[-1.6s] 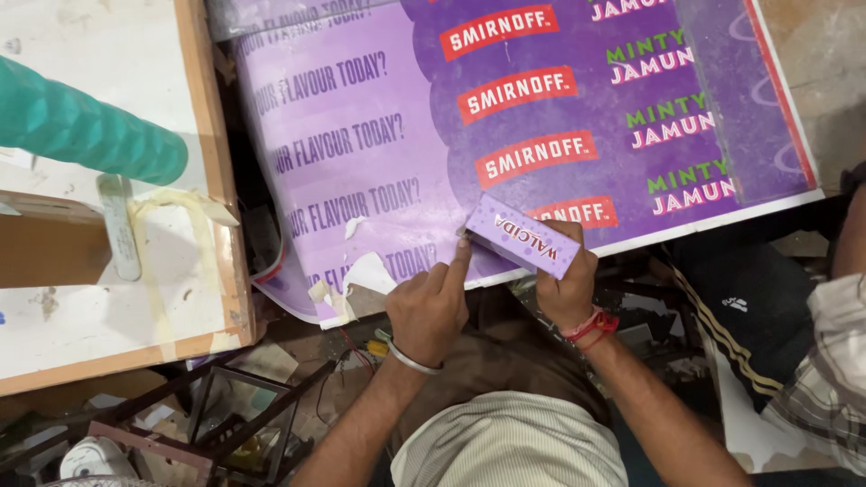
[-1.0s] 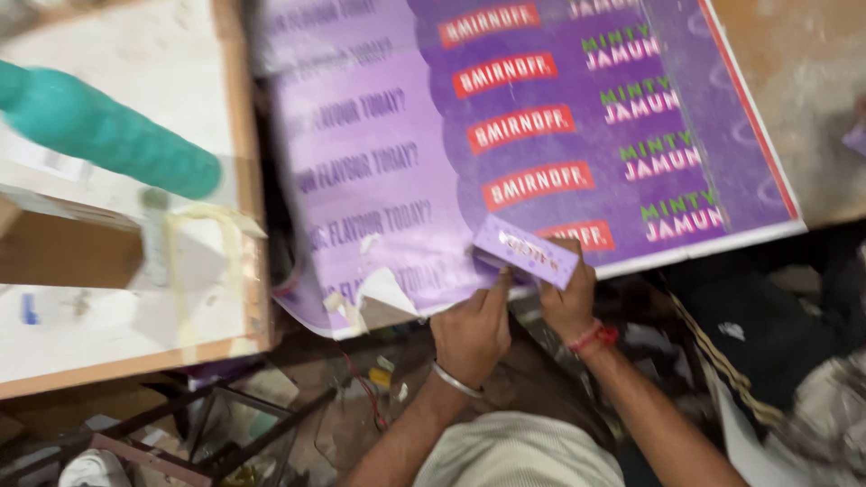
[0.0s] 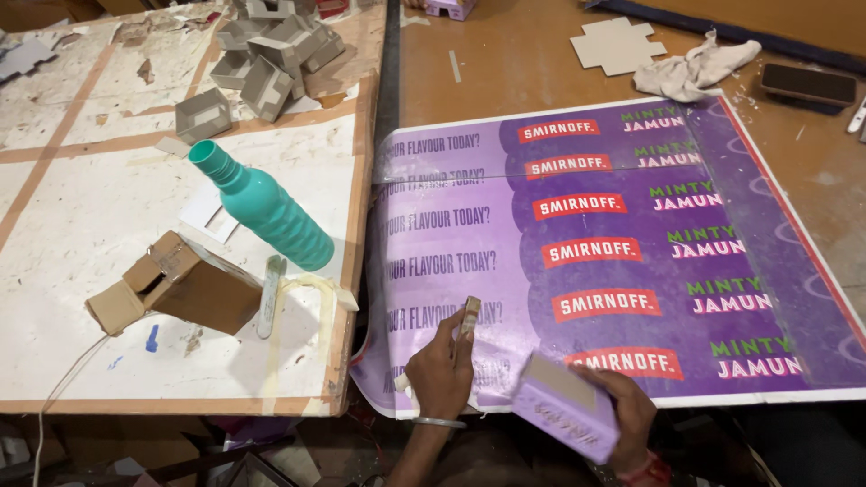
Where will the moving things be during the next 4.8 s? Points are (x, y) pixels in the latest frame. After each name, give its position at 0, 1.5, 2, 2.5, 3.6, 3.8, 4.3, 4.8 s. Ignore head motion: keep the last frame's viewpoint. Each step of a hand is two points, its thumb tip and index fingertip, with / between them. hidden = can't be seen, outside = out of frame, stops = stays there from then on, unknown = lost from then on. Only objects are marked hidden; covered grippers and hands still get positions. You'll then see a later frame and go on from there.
small purple cardboard box: (566, 405) (435, 63) stops
flat taped creasing stick: (467, 329) (470, 334) (473, 330) (480, 331) (478, 337) stops
left hand: (469, 333)/(462, 314) (472, 337)/(467, 315) (477, 336)/(469, 315) (482, 338)/(474, 319) (482, 345)/(470, 325) stops
right hand: (574, 404)/(596, 370) (514, 384)/(504, 353) (707, 323)/(721, 338) (687, 324)/(703, 339) (676, 326)/(747, 306) (674, 324)/(747, 303) (672, 326)/(737, 303) (670, 328)/(726, 302)

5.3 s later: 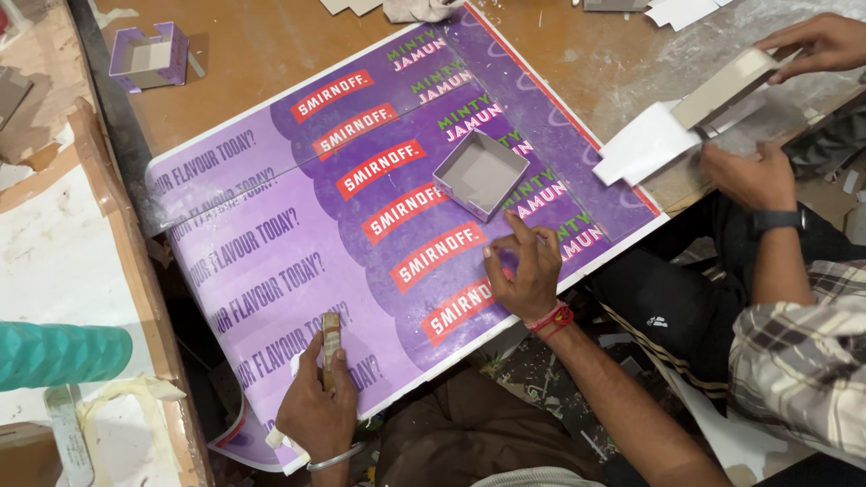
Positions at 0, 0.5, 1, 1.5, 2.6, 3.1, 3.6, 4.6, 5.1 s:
small purple cardboard box: (480, 173) (475, 204) (417, 323) (412, 321) (415, 316) (415, 318) (429, 323) (435, 322) (448, 313)
flat taped creasing stick: (330, 345) (333, 341) (312, 369) (312, 369) (312, 369) (312, 369) (312, 369) (312, 369) (320, 354)
left hand: (336, 349)/(317, 334) (338, 346)/(321, 333) (412, 377)/(394, 346) (415, 356)/(397, 336) (414, 368)/(380, 323) (422, 370)/(382, 323) (388, 317)/(362, 286) (393, 322)/(379, 305) (335, 353)/(305, 336)
right hand: (486, 246)/(507, 208) (466, 250)/(476, 238) (443, 360)/(461, 348) (427, 354)/(437, 350) (425, 362)/(416, 353) (429, 361)/(417, 347) (461, 288)/(460, 272) (448, 279)/(439, 272) (456, 275)/(440, 270)

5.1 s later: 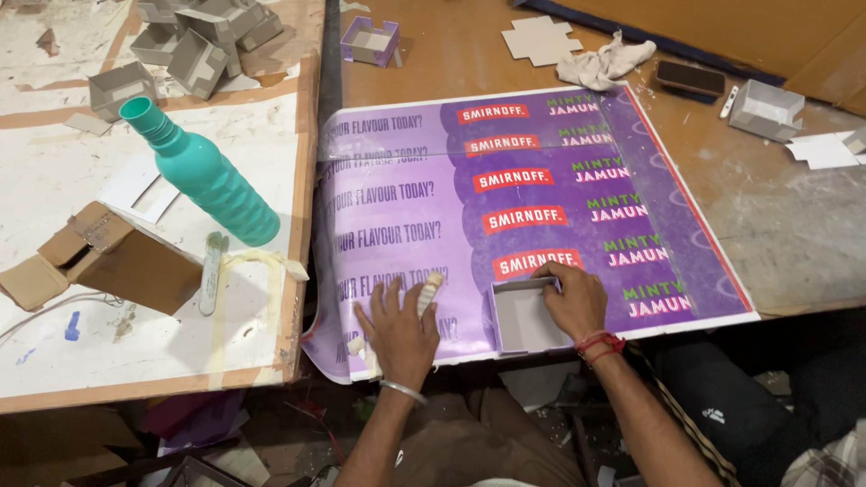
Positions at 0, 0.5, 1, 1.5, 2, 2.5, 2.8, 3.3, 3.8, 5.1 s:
small purple cardboard box: (530, 315) (535, 299) (535, 304) (524, 310) (527, 306) (525, 304) (525, 307) (525, 310) (534, 281) (512, 298)
flat taped creasing stick: (424, 300) (451, 303) (506, 336) hidden hidden hidden hidden (505, 343) (489, 332) (479, 307)
left hand: (433, 306)/(416, 282) (451, 303)/(453, 287) (490, 341)/(515, 332) (475, 324)/(497, 306) (481, 314)/(497, 289) (483, 345)/(506, 325) (478, 319)/(496, 297) (494, 352)/(514, 335) (484, 340)/(482, 322) (474, 324)/(482, 294)
right hand: (549, 287)/(536, 278) (547, 257)/(537, 253) (502, 263)/(506, 264) (499, 267)/(502, 264) (497, 269)/(503, 268) (495, 272)/(501, 270) (498, 268)/(501, 269) (489, 287)/(497, 262) (533, 312)/(547, 289) (514, 327)/(525, 315)

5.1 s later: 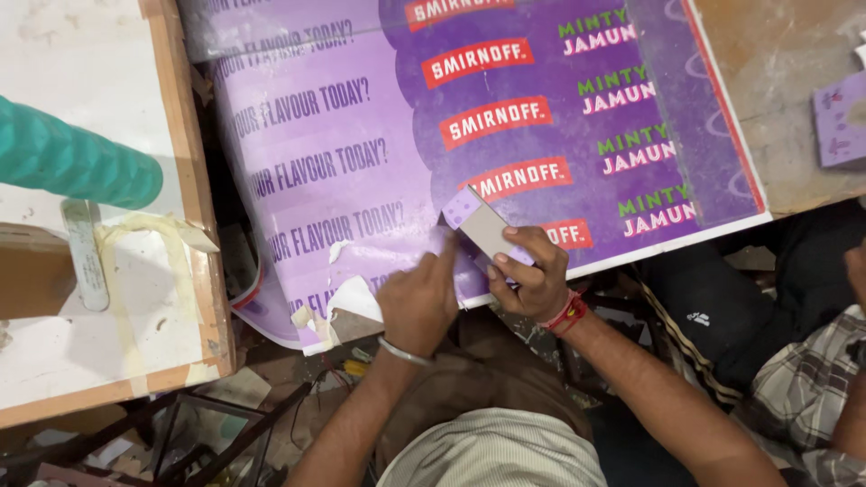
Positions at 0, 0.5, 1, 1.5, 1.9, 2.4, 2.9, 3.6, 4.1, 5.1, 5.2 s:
small purple cardboard box: (487, 233) (485, 240) (455, 249) (454, 249) (494, 287) (509, 264) (516, 257) (528, 262) (530, 283) outside outside
flat taped creasing stick: (448, 246) (447, 252) (464, 277) (477, 276) (469, 258) (460, 247) (490, 266) (488, 295) (509, 329) (347, 227) (347, 229)
left hand: (443, 265)/(451, 230) (444, 271)/(445, 243) (461, 291)/(470, 263) (473, 293)/(479, 259) (465, 279)/(470, 249) (455, 273)/(461, 237) (483, 296)/(491, 257) (489, 310)/(484, 278) (516, 339)/(508, 306) (351, 236)/(317, 205) (353, 237)/(322, 206)
right hand: (490, 264)/(503, 257) (488, 265)/(503, 251) (505, 274)/(509, 253) (489, 250)/(493, 234) (517, 278)/(565, 266) (505, 285)/(550, 245) (511, 292)/(533, 260) (520, 299)/(529, 258) (518, 305)/(524, 261) (501, 215)/(502, 147) (495, 240)/(500, 181)

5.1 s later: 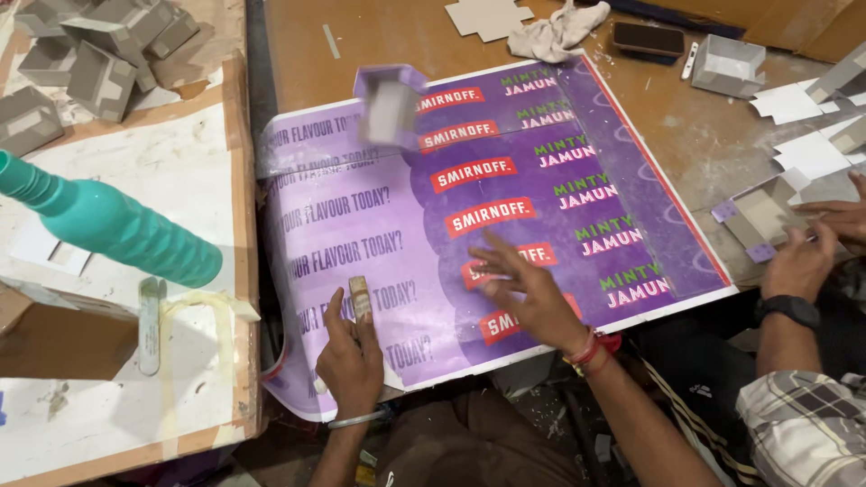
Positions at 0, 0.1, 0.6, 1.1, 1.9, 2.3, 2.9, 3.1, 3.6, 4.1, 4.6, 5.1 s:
flat taped creasing stick: (361, 308) (361, 310) (378, 312) (370, 321) (383, 315) (383, 292) (388, 311) (391, 308) (387, 296) stops
left hand: (365, 316)/(336, 290) (366, 316)/(340, 291) (375, 319)/(356, 297) (368, 337)/(349, 309) (399, 329)/(373, 300) (390, 299)/(376, 273) (395, 318)/(379, 302) (395, 315)/(382, 298) (395, 307)/(380, 286) stops
right hand: (490, 290)/(487, 235) (490, 314)/(489, 263) (578, 290)/(630, 257) (564, 291)/(607, 248) (572, 285)/(588, 257) (543, 271)/(568, 230) (552, 285)/(568, 259) (567, 288)/(565, 283) (554, 301)/(551, 281) (547, 310)/(538, 295) stops

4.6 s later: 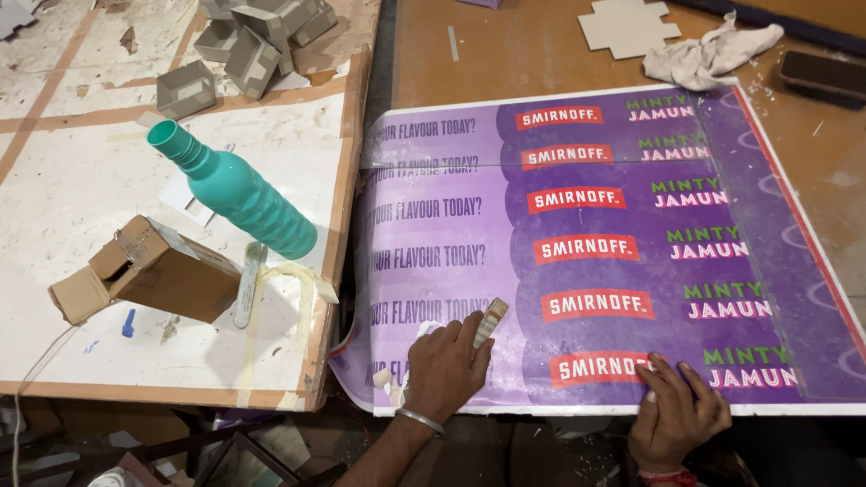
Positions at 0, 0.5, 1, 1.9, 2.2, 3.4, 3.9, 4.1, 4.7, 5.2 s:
small purple cardboard box: outside outside outside (780, 311) (640, 357) (622, 356) (601, 339) (596, 335) (595, 340) (573, 351)
left hand: (488, 343)/(478, 312) (489, 345)/(478, 316) (482, 346)/(471, 316) (490, 342)/(481, 318) (487, 340)/(475, 307) (543, 405)/(553, 361) (542, 405)/(553, 364) (543, 403)/(553, 361) (546, 405)/(546, 356) (492, 355)/(470, 323)
right hand: (655, 387)/(645, 369) (652, 390)/(641, 374) (643, 397)/(634, 379) (655, 352)/(699, 327) (566, 410)/(599, 395) (584, 403)/(582, 394) (588, 389)/(581, 385) (591, 381)/(588, 383) (566, 408)/(570, 379) (607, 360)/(616, 317)

